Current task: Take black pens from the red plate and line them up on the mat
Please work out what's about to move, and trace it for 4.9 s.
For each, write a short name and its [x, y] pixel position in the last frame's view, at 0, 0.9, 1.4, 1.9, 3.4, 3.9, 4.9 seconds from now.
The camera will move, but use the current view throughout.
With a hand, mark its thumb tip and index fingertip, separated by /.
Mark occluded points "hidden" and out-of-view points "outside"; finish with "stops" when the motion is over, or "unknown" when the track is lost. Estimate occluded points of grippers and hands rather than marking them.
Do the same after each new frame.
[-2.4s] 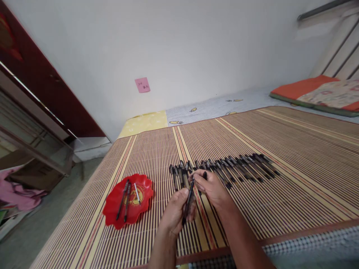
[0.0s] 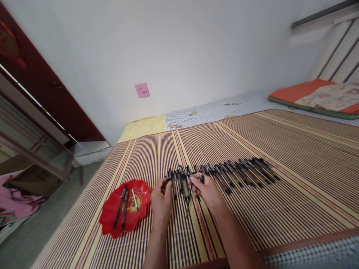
black pen: [125, 208] [125, 208] [125, 208] [125, 208] [125, 208] [123, 198] [175, 199]
thin pen refill: [190, 196] [166, 181] [166, 181] hidden hidden [163, 184] [163, 184]
black pen cap: [202, 179] [168, 160] [163, 165] hidden hidden hidden hidden
left hand: [170, 182]/[170, 179] [161, 187]/[163, 181] [167, 188]/[169, 183] [171, 190]/[170, 183] [170, 191]/[169, 184] [100, 216]/[102, 214] [173, 187]/[174, 186]
right hand: [190, 176]/[192, 181] [162, 164]/[164, 164] [162, 171]/[164, 168] [163, 171]/[167, 169] [165, 170]/[163, 171] [125, 200]/[125, 199] [173, 192]/[177, 190]

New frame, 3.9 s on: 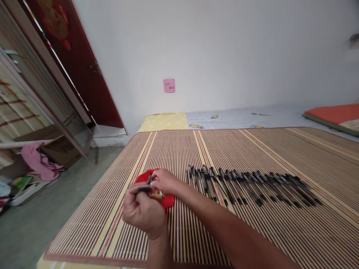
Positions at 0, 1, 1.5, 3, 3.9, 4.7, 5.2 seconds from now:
black pen: [150, 182] [209, 195] [214, 189] [221, 195] [223, 197] [212, 188] [219, 208]
black pen cap: hidden [210, 179] [221, 179] [239, 185] [241, 184] [259, 183] [254, 181]
left hand: [144, 191]/[149, 190] [209, 182]/[205, 181] [227, 191]/[217, 190] [226, 188]/[221, 198] [229, 191]/[223, 200] [224, 189]/[217, 193] [229, 194]/[223, 200]
right hand: [152, 185]/[151, 183] [208, 187]/[210, 186] [218, 182]/[217, 184] [226, 180]/[221, 182] [229, 178]/[223, 182] [247, 172]/[242, 172] [239, 174]/[233, 175]

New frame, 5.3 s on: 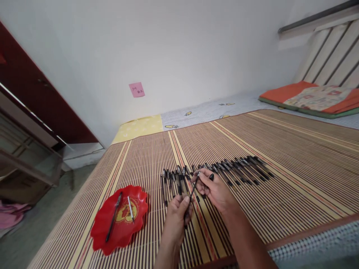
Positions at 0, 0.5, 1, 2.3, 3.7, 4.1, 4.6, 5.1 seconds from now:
black pen: [186, 213] [183, 203] [187, 204] [142, 195] [158, 189] [159, 188] [159, 187] [159, 186]
thin pen refill: [193, 191] [185, 192] hidden [161, 189] [157, 183] hidden hidden hidden
black pen cap: [211, 177] [198, 183] [187, 189] [160, 175] hidden [168, 180] [170, 189] [173, 188]
left hand: [191, 195]/[190, 201] [177, 189]/[189, 192] [179, 191]/[187, 186] [137, 197]/[145, 187] [161, 196]/[160, 184] [161, 196]/[162, 184] unknown
right hand: [198, 173]/[196, 175] [187, 180]/[187, 184] [181, 187]/[180, 191] [158, 178]/[160, 180] [153, 178]/[157, 178] [167, 185]/[166, 185] [168, 191]/[167, 194] [169, 188]/[169, 193]

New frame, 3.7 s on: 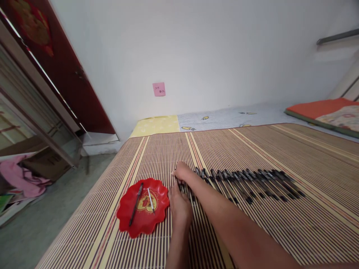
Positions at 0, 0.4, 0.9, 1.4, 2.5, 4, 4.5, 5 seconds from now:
black pen: [136, 205] [136, 205] [136, 205] [136, 205] [136, 205] [132, 211] [202, 196] [213, 193]
black pen cap: hidden [188, 178] [189, 187] [192, 186] hidden hidden hidden hidden
right hand: [171, 174]/[174, 175] [186, 182]/[185, 183] [188, 188]/[185, 192] [188, 185]/[188, 191] unknown

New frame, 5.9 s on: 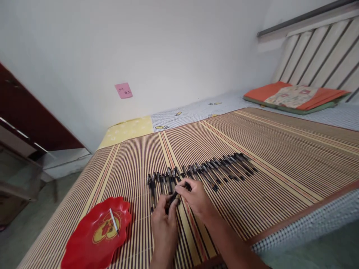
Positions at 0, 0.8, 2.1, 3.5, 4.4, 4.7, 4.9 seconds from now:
black pen: [171, 201] [175, 215] [176, 216] [172, 203] [174, 211] [173, 207] [172, 205]
thin pen refill: hidden hidden hidden [186, 190] [185, 194] [183, 195] [182, 197]
black pen cap: [187, 186] [187, 188] [191, 184] [200, 176] [197, 179] [194, 180] [192, 181]
left hand: [176, 199]/[176, 202] [177, 198]/[176, 204] [178, 198]/[178, 208] [184, 203]/[182, 202] [185, 203]/[183, 204] [186, 202]/[184, 201] [187, 202]/[184, 198]
right hand: [177, 186]/[177, 190] [175, 190]/[174, 192] [179, 186]/[180, 188] [190, 175]/[191, 178] [186, 179]/[184, 182] [183, 180]/[181, 182] [180, 181]/[180, 182]

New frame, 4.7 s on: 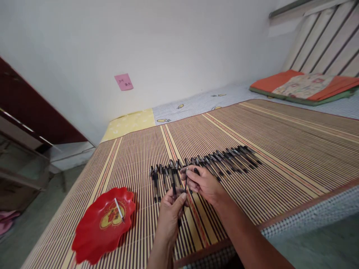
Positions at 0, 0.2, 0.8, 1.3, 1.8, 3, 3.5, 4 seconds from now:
black pen: [175, 197] [175, 195] [143, 184] [148, 185] [141, 186] [145, 182] [145, 181] [139, 186]
thin pen refill: [186, 186] [184, 187] [181, 195] [182, 196] [155, 185] [146, 173] hidden hidden
black pen cap: [196, 171] [194, 173] [191, 175] [191, 176] [158, 164] [144, 163] [147, 164] hidden
left hand: [188, 193]/[186, 192] [189, 193]/[187, 189] [144, 186]/[146, 180] [149, 191]/[150, 182] [141, 188]/[143, 178] [146, 189]/[147, 180] [146, 188]/[147, 180] [140, 192]/[158, 181]
right hand: [186, 171]/[183, 173] [183, 173]/[182, 174] [179, 174]/[183, 177] [179, 175]/[182, 179] [148, 169]/[152, 169] [142, 167]/[143, 167] [145, 166]/[144, 167] [227, 198]/[197, 211]

